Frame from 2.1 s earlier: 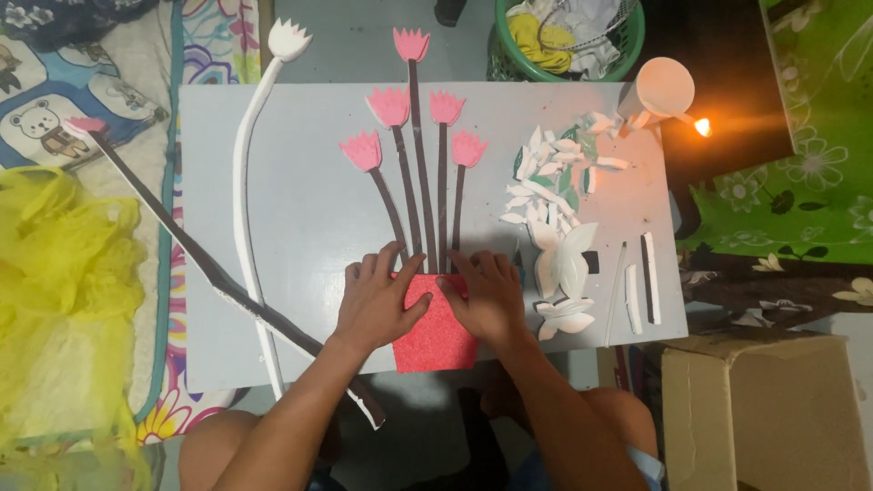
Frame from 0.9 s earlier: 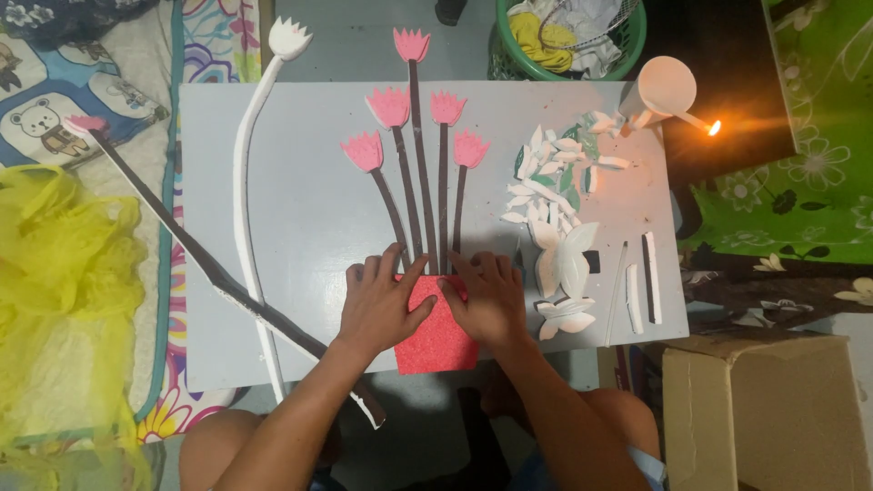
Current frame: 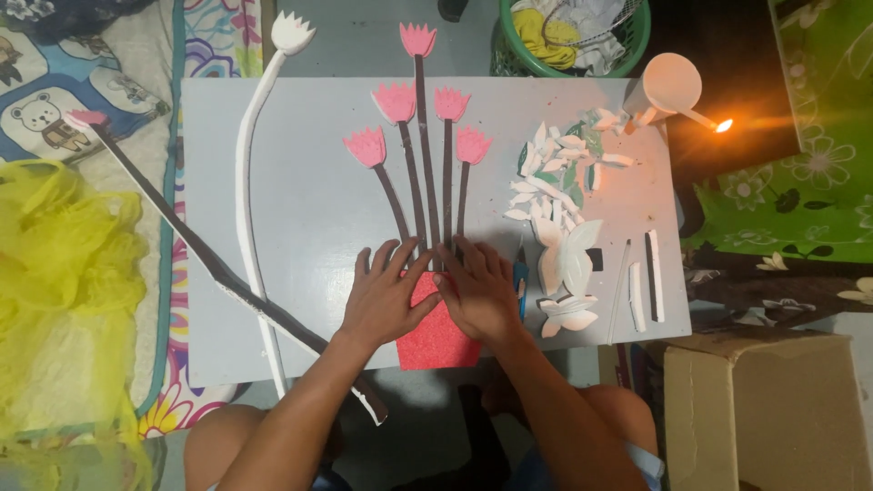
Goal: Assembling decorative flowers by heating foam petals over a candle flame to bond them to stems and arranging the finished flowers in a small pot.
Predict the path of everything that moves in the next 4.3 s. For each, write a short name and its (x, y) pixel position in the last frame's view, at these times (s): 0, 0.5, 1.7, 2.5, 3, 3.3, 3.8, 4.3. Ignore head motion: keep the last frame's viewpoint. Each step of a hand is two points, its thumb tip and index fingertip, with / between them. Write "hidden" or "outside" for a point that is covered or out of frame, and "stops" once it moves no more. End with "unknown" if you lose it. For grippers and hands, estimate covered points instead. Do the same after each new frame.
long brown-stemmed pink foam flower: (210, 262) (210, 262) (211, 265) (214, 255) (383, 148) (390, 147) (327, 218) (465, 254)
long curved white foam flower: (243, 214) (243, 214) (254, 219) (295, 239) (281, 234) (262, 221) stops
left hand: (440, 294)/(430, 255) (442, 293)/(434, 252) (261, 242)/(239, 222) (214, 215)/(169, 197) (286, 244)/(272, 232) (271, 242)/(244, 224) (343, 239)/(372, 236) (461, 336)/(447, 353)
right hand: (433, 277)/(439, 248) (429, 278)/(437, 243) (424, 281)/(436, 246) (378, 349)/(362, 327) (409, 324)/(407, 278) (410, 337)/(412, 280) (394, 418)/(390, 371) (458, 269)/(452, 253)

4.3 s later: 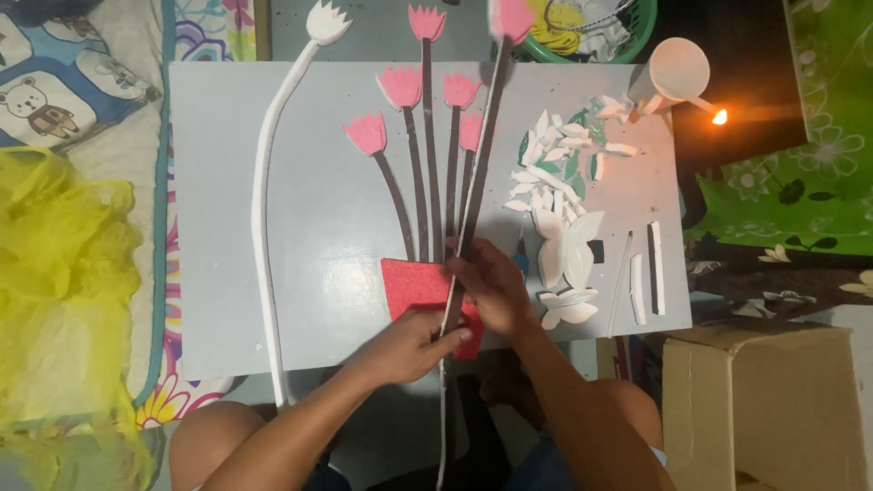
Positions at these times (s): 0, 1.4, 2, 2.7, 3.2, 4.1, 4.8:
red foam pot with five pink flowers: (434, 289) (425, 268) (430, 274) (431, 269) (424, 266) (435, 258) (421, 252)
long brown-stemmed pink foam flower: (465, 245) (479, 216) (455, 215) (460, 224) (444, 218) (428, 224) (490, 224)
left hand: (460, 329)/(447, 346) (405, 252)/(390, 213) (412, 261)/(402, 219) (414, 259)/(401, 217) (413, 255)/(396, 213) (412, 255)/(393, 214) (391, 239)/(373, 202)
right hand: (458, 261)/(452, 244) (454, 265)/(459, 239) (451, 269)/(454, 243) (446, 277)/(462, 238) (431, 271)/(444, 227) (439, 296)/(431, 284) (477, 292)/(487, 253)

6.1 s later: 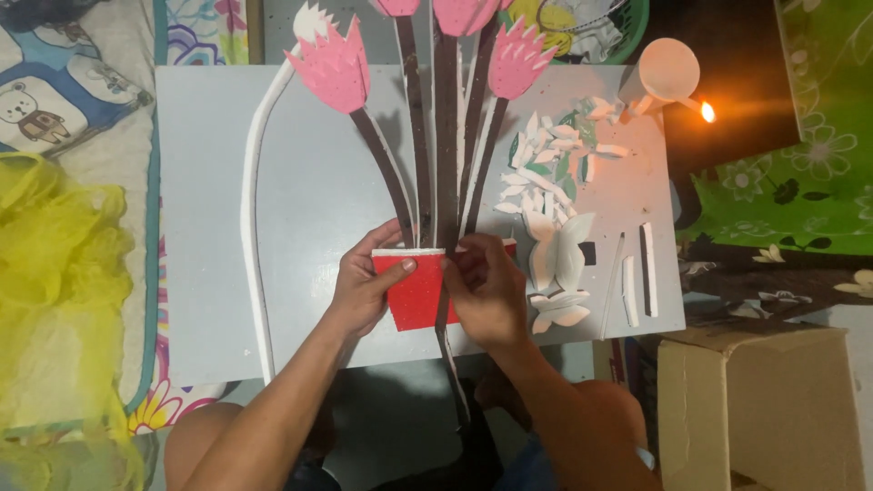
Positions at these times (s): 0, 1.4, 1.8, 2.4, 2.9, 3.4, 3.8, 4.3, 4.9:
red foam pot with five pink flowers: (432, 276) (436, 280) (436, 280) (437, 280) (438, 281) (389, 252) (441, 345) (464, 358) (455, 344)
long brown-stemmed pink foam flower: (447, 218) (464, 238) (465, 236) (465, 236) (466, 234) (544, 222) (510, 220) (488, 227) (497, 231)
left hand: (413, 265)/(404, 223) (415, 269)/(410, 229) (417, 270)/(411, 230) (414, 273)/(411, 233) (417, 279)/(412, 237) (346, 241)/(331, 200) (393, 310)/(397, 260) (425, 330)/(429, 282) (417, 309)/(418, 269)
right hand: (445, 262)/(459, 246) (453, 256)/(460, 246) (448, 255)/(462, 254) (446, 256)/(461, 260) (446, 263)/(457, 258) (511, 242)/(523, 236) (522, 225)/(510, 201) (511, 234)/(499, 221) (493, 255)/(490, 249)

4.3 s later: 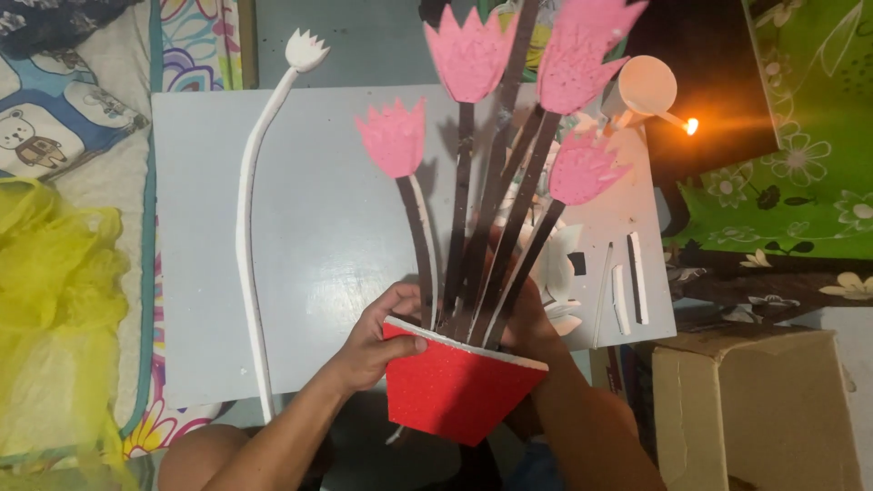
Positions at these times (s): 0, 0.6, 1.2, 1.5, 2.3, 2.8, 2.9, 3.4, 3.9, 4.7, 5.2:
red foam pot with five pink flowers: (460, 374) (451, 359) (445, 361) (443, 357) (434, 362) (431, 369) (429, 365) (437, 358) stops
long brown-stemmed pink foam flower: (480, 243) (489, 247) (471, 247) (479, 248) (482, 248) (448, 249) (455, 242) (470, 255) (470, 253) (463, 256) (451, 254)
left hand: (421, 346)/(424, 299) (413, 325)/(413, 286) (406, 327)/(410, 285) (402, 325)/(403, 284) (401, 328)/(402, 282) (400, 330)/(403, 286) (400, 327)/(402, 282) (407, 329)/(405, 285) (407, 333)/(405, 286) (402, 334)/(394, 287) (402, 333)/(396, 283)
right hand: (503, 249)/(491, 237) (486, 270)/(483, 265) (482, 275)/(477, 264) (476, 279)/(471, 271) (474, 284)/(468, 258) (478, 280)/(470, 256) (479, 275)/(470, 252) (474, 289)/(469, 263) (478, 287)/(469, 269) (470, 291)/(464, 275) (463, 298)/(461, 285)

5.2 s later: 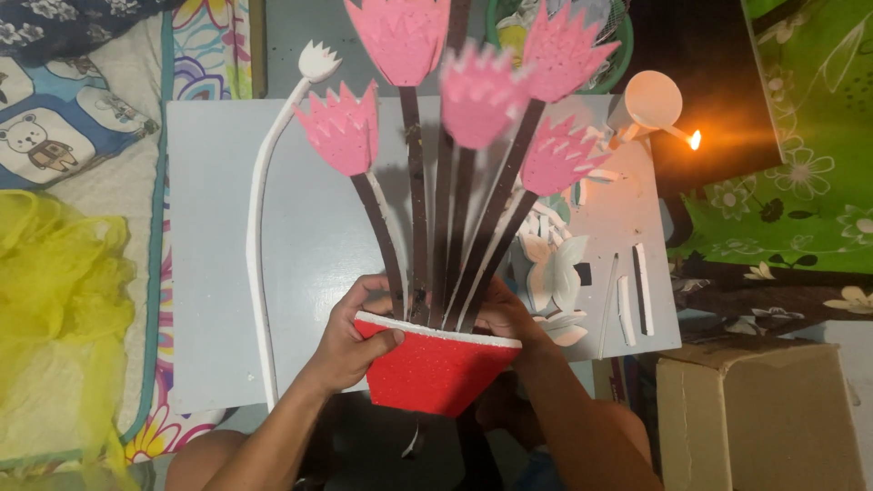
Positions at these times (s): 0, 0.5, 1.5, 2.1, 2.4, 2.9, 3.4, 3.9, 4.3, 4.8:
red foam pot with five pink flowers: (436, 359) (441, 369) (427, 357) (446, 372) (449, 383) (424, 349) (412, 333) (416, 340) (418, 342) (421, 348)
long brown-stemmed pink foam flower: (453, 259) (466, 253) (412, 262) (436, 265) (448, 267) (446, 271) (532, 266) (488, 261) (469, 266) (465, 265)
left hand: (404, 338)/(398, 288) (409, 337)/(405, 287) (381, 316)/(387, 274) (397, 337)/(414, 283) (399, 341)/(421, 285) (374, 318)/(389, 264) (366, 306)/(384, 262) (387, 312)/(402, 273) (392, 322)/(408, 281) (394, 336)/(414, 286)
right hand: (465, 304)/(463, 290) (474, 295)/(465, 278) (446, 343)/(429, 299) (467, 305)/(456, 275) (471, 291)/(461, 268) (477, 272)/(469, 256) (532, 257)/(542, 217) (481, 278)/(485, 238) (462, 286)/(461, 253) (458, 287)/(457, 260)

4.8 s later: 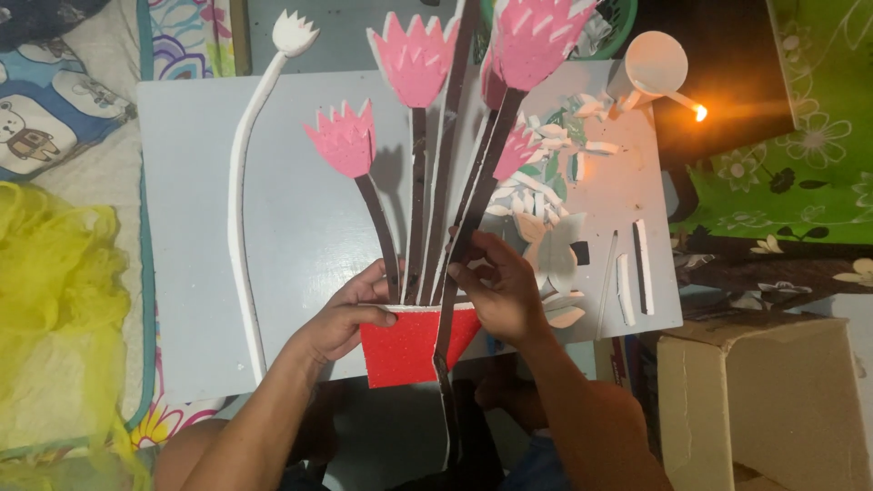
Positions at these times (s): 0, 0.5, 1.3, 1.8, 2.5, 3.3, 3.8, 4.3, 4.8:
red foam pot with five pink flowers: (417, 333) (369, 301) (429, 399) (423, 396) (433, 372) (421, 366) (411, 357) (413, 370) (417, 379)
long brown-stemmed pink foam flower: (461, 248) (524, 237) (489, 244) (471, 229) (445, 256) (440, 253) (424, 251) (428, 258) (443, 277)
left hand: (390, 322)/(409, 271) (320, 287)/(326, 230) (399, 351)/(426, 295) (408, 351)/(429, 298) (397, 326)/(405, 270) (397, 315)/(400, 274) (395, 312)/(397, 277) (409, 316)/(413, 307) (426, 329)/(427, 322)
right hand: (454, 271)/(452, 243) (518, 241)/(529, 211) (487, 244)/(472, 231) (460, 261)/(468, 219) (435, 296)/(450, 298) (447, 281)/(447, 290) (448, 286)/(437, 272) (451, 267)/(474, 227) (447, 258)/(456, 244)

